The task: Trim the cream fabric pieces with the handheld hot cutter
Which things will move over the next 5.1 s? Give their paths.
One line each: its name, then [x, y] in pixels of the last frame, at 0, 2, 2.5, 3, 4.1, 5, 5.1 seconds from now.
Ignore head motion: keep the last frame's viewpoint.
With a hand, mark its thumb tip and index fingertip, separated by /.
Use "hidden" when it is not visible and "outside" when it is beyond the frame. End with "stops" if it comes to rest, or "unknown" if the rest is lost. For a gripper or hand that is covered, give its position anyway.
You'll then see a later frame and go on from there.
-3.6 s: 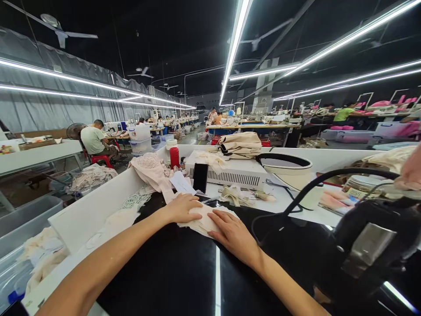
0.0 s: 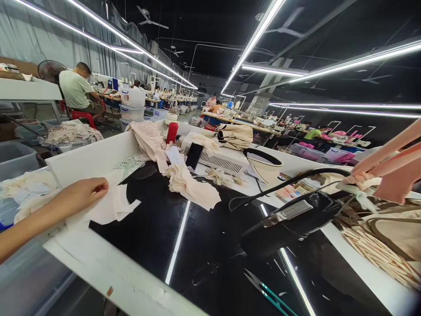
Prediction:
black handheld hot cutter: [289, 223] [289, 223] [289, 223] [289, 223] hidden [281, 222] [283, 224]
cream fabric piece: [113, 205] [158, 255] [163, 256] [180, 245] [176, 263] [172, 271] [171, 270]
left hand: [106, 192]/[103, 195] [172, 230]/[150, 242] [176, 247]/[157, 248] [170, 237]/[161, 239] [191, 266]/[194, 277] [206, 272]/[208, 271] [206, 270]/[208, 269]

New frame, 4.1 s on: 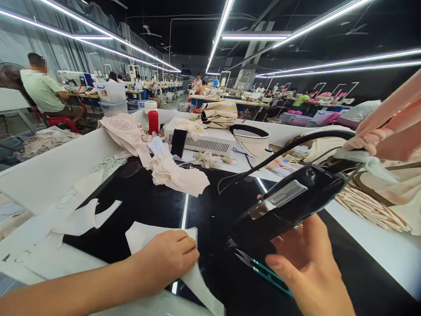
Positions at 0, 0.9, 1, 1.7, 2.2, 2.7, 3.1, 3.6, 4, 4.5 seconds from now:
black handheld hot cutter: hidden [263, 194] [265, 195] [257, 200] [261, 197] [259, 198] [254, 198] [250, 197] [268, 188] [299, 228]
cream fabric piece: [172, 255] [168, 261] [167, 260] [163, 260] [162, 259] [162, 261] [161, 261] [162, 263] [161, 249] [153, 234]
left hand: [186, 255]/[191, 264] [200, 258]/[203, 256] [200, 257]/[203, 255] [200, 262]/[201, 253] [195, 260]/[199, 253] [195, 262]/[201, 253] [195, 259]/[200, 253] [194, 261]/[199, 253] [183, 235]/[187, 232] [204, 282]/[204, 270]

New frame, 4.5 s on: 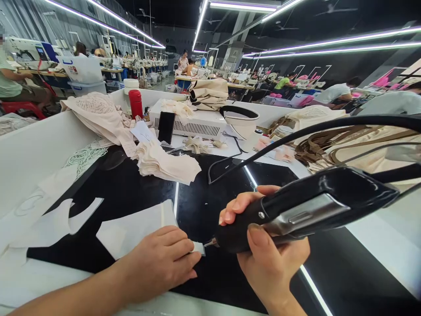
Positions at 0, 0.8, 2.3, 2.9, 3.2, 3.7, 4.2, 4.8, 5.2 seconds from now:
black handheld hot cutter: [299, 211] [296, 210] [305, 220] [273, 196] [268, 194] [285, 201] [276, 209] [301, 215] [284, 207]
cream fabric piece: [143, 228] [141, 231] [141, 227] [147, 225] [147, 226] [146, 226] [146, 226] [145, 224] [149, 221]
left hand: [199, 269]/[199, 257] [197, 274]/[199, 251] [190, 259]/[192, 247] [191, 258]/[192, 248] [192, 260]/[193, 248] [191, 258]/[192, 247] [190, 258]/[194, 247] [189, 255]/[192, 247] [180, 236]/[187, 233]
right hand: [249, 220]/[260, 191] [244, 217]/[257, 192] [250, 226]/[262, 200] [228, 202]/[241, 182] [225, 200]/[238, 181] [237, 204]/[251, 186] [228, 214]/[240, 190] [243, 218]/[257, 195] [235, 208]/[253, 190]

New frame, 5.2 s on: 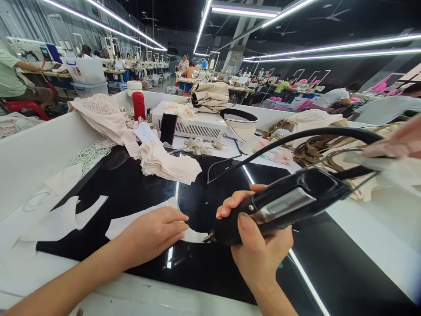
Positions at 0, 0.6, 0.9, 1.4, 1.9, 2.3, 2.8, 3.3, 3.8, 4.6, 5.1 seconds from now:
black handheld hot cutter: [280, 205] [257, 197] [243, 193] [233, 194] [220, 192] [234, 192] [231, 201] [233, 210] [250, 203] [279, 238] [267, 228]
cream fabric piece: [151, 219] [162, 259] [158, 257] [155, 258] [153, 259] [153, 260] [153, 265] [153, 268] [154, 262] [150, 256] [152, 259]
left hand: [181, 234]/[188, 231] [164, 240]/[164, 248] [172, 251]/[180, 230] [169, 253]/[179, 229] [168, 251]/[183, 227] [169, 254]/[177, 232] [169, 254]/[178, 233] [170, 254]/[183, 228] [157, 252]/[165, 253] [163, 224]/[172, 226] [164, 230]/[172, 229]
right hand: [235, 206]/[252, 189] [225, 196]/[236, 190] [214, 195]/[223, 189] [202, 198]/[212, 191] [192, 201]/[203, 192] [203, 196]/[214, 191] [200, 204]/[210, 197] [197, 216]/[212, 198] [209, 212]/[223, 204] [230, 240]/[239, 211] [236, 230]/[242, 201]

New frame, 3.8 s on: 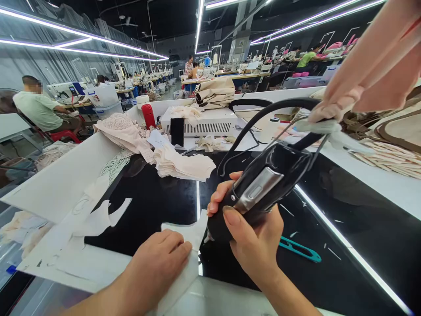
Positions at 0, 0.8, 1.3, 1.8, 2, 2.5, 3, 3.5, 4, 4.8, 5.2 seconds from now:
black handheld hot cutter: [258, 189] [279, 215] [265, 206] [222, 162] [220, 162] [228, 165] [231, 170] [231, 178] [233, 181] [306, 215] [293, 208]
cream fabric piece: [179, 259] [173, 252] [174, 253] [178, 253] [178, 253] [179, 254] [175, 254] [176, 254] [175, 255] [169, 240] [169, 239]
left hand: [181, 250]/[189, 250] [184, 223]/[193, 224] [185, 228]/[193, 227] [186, 228]/[195, 230] [186, 228]/[195, 230] [186, 230]/[194, 230] [184, 229]/[192, 229] [186, 237]/[194, 241] [185, 241]/[197, 241] [202, 255]/[209, 255] [194, 257]/[204, 257]
right hand: [218, 201]/[231, 193] [241, 225]/[248, 198] [244, 215]/[250, 188] [202, 173]/[217, 159] [202, 175]/[215, 160] [206, 178]/[219, 163] [209, 183]/[221, 167] [209, 189]/[223, 172] [210, 192]/[223, 175] [252, 221]/[268, 198] [241, 215]/[258, 193]

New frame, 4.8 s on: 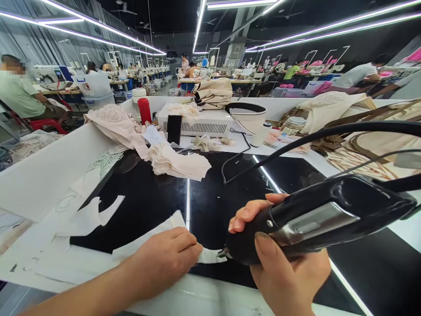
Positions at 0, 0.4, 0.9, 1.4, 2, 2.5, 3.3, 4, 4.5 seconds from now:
black handheld hot cutter: [316, 219] [303, 212] [277, 203] [257, 195] [305, 154] stops
cream fabric piece: [164, 239] [165, 238] [163, 239] [163, 239] [176, 250] [180, 201] [181, 164] stops
cream fabric piece: [89, 217] [89, 217] [89, 217] [89, 217] [89, 217] [89, 217] [89, 217] [91, 216] [80, 237]
left hand: [196, 254]/[202, 254] [188, 255]/[197, 255] [186, 252]/[201, 252] [189, 253]/[199, 252] [193, 233]/[190, 238] [185, 166]/[188, 165] [171, 151]/[168, 149] [111, 195]/[98, 203] [120, 212]/[112, 211]
right hand: [254, 223]/[269, 200] [245, 217]/[260, 195] [226, 207]/[245, 190] [215, 201]/[233, 185] [275, 227]/[318, 211] [185, 204]/[181, 206] [193, 160]/[195, 156] [179, 185]/[177, 186] [147, 207]/[150, 185]

